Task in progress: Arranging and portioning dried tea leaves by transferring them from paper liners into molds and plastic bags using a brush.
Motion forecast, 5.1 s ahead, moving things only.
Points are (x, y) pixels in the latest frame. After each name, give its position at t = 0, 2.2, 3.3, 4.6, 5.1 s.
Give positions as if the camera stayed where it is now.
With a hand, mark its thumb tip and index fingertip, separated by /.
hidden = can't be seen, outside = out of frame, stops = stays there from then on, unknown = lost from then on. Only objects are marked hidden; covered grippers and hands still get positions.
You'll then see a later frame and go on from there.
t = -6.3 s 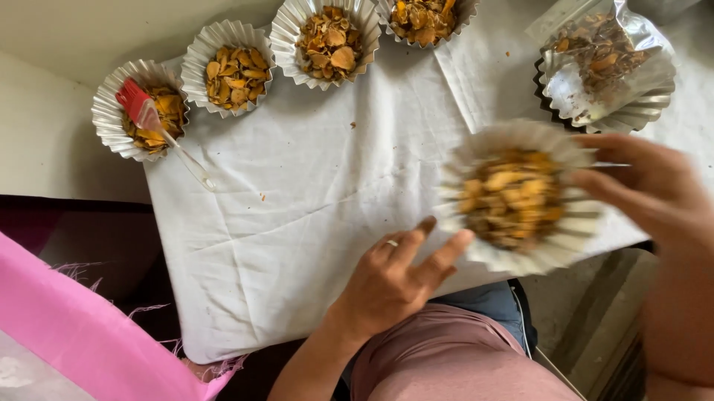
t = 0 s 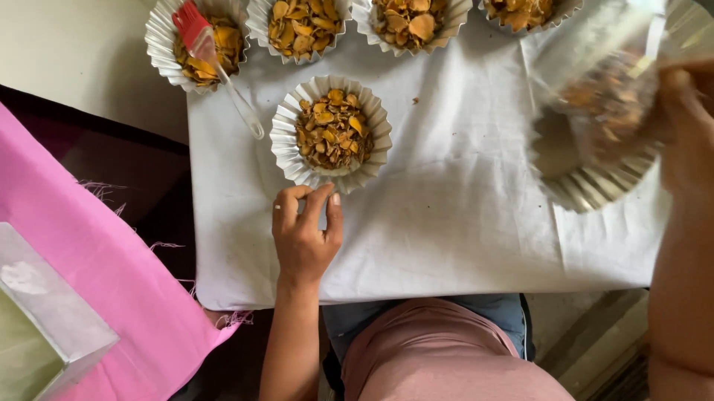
red silicone brush with clear handle: (216, 67) (216, 67) (208, 59) (224, 88) (257, 85)
fluted metal mold with large slices: (675, 50) (629, 58) stops
left hand: (332, 195)/(330, 187) (344, 199)/(342, 191) (235, 83)/(223, 48) (280, 76)/(290, 71) (310, 84)/(313, 81)
right hand: (674, 70)/(666, 74) (519, 210)/(536, 169) (518, 158)/(523, 137) (371, 150)/(369, 106) (375, 136)/(372, 121)

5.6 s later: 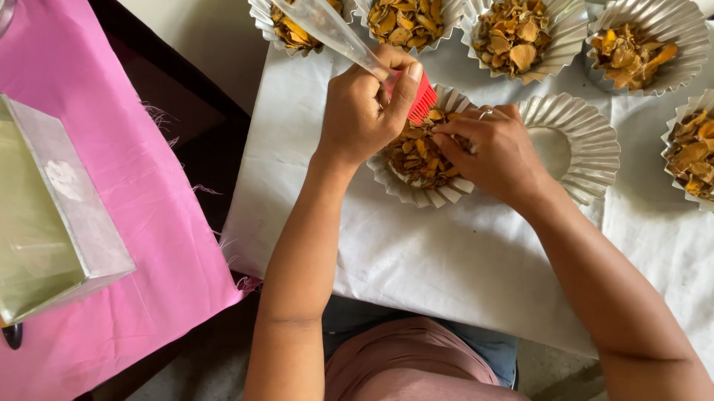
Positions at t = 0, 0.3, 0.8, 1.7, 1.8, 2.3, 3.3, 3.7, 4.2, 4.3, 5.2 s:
red silicone brush with clear handle: (368, 58) (361, 56) (365, 66) (371, 58) (373, 57) (349, 71) (334, 64) (333, 66) (333, 60) (328, 72) (331, 79)
dried orange slice: hidden (442, 127) (462, 106) (454, 132) (450, 135) (457, 133) (553, 167) stops
left hand: (415, 72)/(414, 75) (414, 69)/(415, 74) (426, 84)/(429, 89) (425, 84)/(426, 98) (425, 78)/(425, 94) (420, 76)/(426, 91) (407, 59)/(412, 67) (405, 60)/(410, 67) (402, 60)/(407, 67) (399, 63)/(404, 71) (410, 81)/(420, 88)
right hand: (438, 138)/(437, 133) (448, 132)/(446, 132) (464, 113)/(453, 113) (457, 127)/(452, 119) (453, 134)/(449, 121) (454, 140)/(453, 118) unknown

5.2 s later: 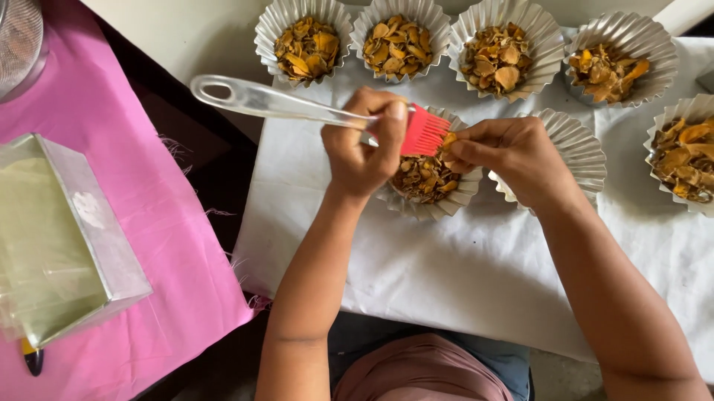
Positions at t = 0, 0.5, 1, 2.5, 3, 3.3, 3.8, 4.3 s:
red silicone brush with clear handle: (326, 114) (351, 105) (349, 98) (354, 115) (366, 119) (385, 119) (346, 109) (343, 110)
dried orange slice: (450, 143) (502, 121) hidden hidden hidden hidden hidden hidden
left hand: (397, 110)/(407, 116) (412, 106)/(418, 110) (410, 102)/(413, 103) (412, 104)/(415, 107) (427, 118)/(431, 121) (426, 116)/(432, 119) (404, 104)/(408, 103) (407, 108)/(412, 114)
right hand: (454, 151)/(450, 144) (505, 137)/(507, 134) (448, 166)/(457, 156) (446, 161)/(447, 158) (454, 144)/(453, 137) (467, 137)/(468, 129) (520, 141)/(519, 148) (451, 161)/(443, 150)

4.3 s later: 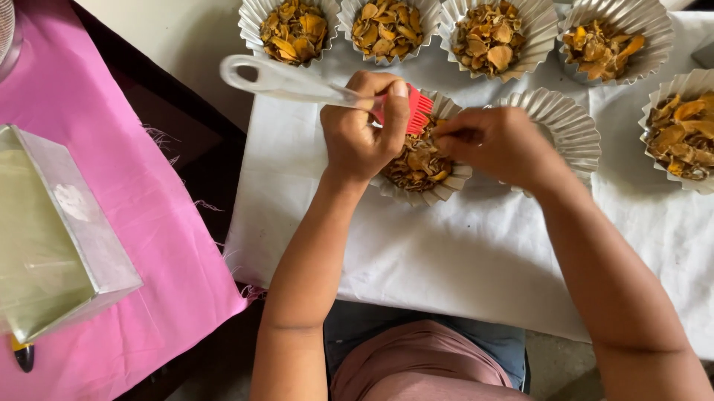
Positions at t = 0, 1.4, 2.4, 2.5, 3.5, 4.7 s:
red silicone brush with clear handle: (330, 94) (328, 86) (341, 96) (365, 90) (336, 81) (329, 80)
left hand: (396, 89)/(402, 96) (392, 86)/(397, 86) (410, 94)/(417, 104) (412, 91)/(415, 102) (398, 88)/(399, 98) (392, 82)/(398, 89)
right hand: (443, 146)/(435, 135) (433, 147)/(443, 139) (455, 129)/(461, 123) (466, 128)/(476, 123) (451, 160)/(438, 149) (542, 153)/(547, 136)

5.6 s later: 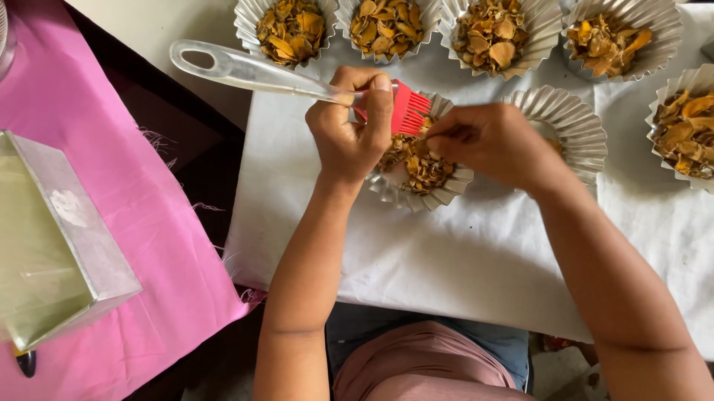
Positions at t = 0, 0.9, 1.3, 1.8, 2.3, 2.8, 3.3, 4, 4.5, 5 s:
red silicone brush with clear handle: (309, 87) (313, 98) (324, 73) (327, 80) (327, 89) (323, 99) (314, 101) (324, 108) (341, 88) (313, 78)
dried orange slice: (422, 145) (452, 109) (552, 150) (555, 148) hidden hidden hidden hidden hidden hidden
dried orange slice: hidden hidden hidden hidden hidden hidden hidden (439, 140) (469, 119) (549, 153)
left hand: (379, 86)/(386, 88) (390, 92)/(396, 97) (391, 85)/(396, 97) (390, 86)/(395, 93) (400, 92)/(404, 101) (392, 85)/(401, 92) (384, 86)/(389, 83) (400, 97)/(406, 104) (403, 93)/(408, 101) (383, 82)/(390, 88)
right hand: (432, 147)/(426, 140) (462, 108)/(458, 107) (541, 143)/(557, 141) (405, 173)/(415, 153) (446, 130)/(440, 119) (467, 116)/(463, 104) (540, 116)/(531, 110) (445, 143)/(445, 138) (473, 123)/(472, 122) (547, 121)/(540, 116)

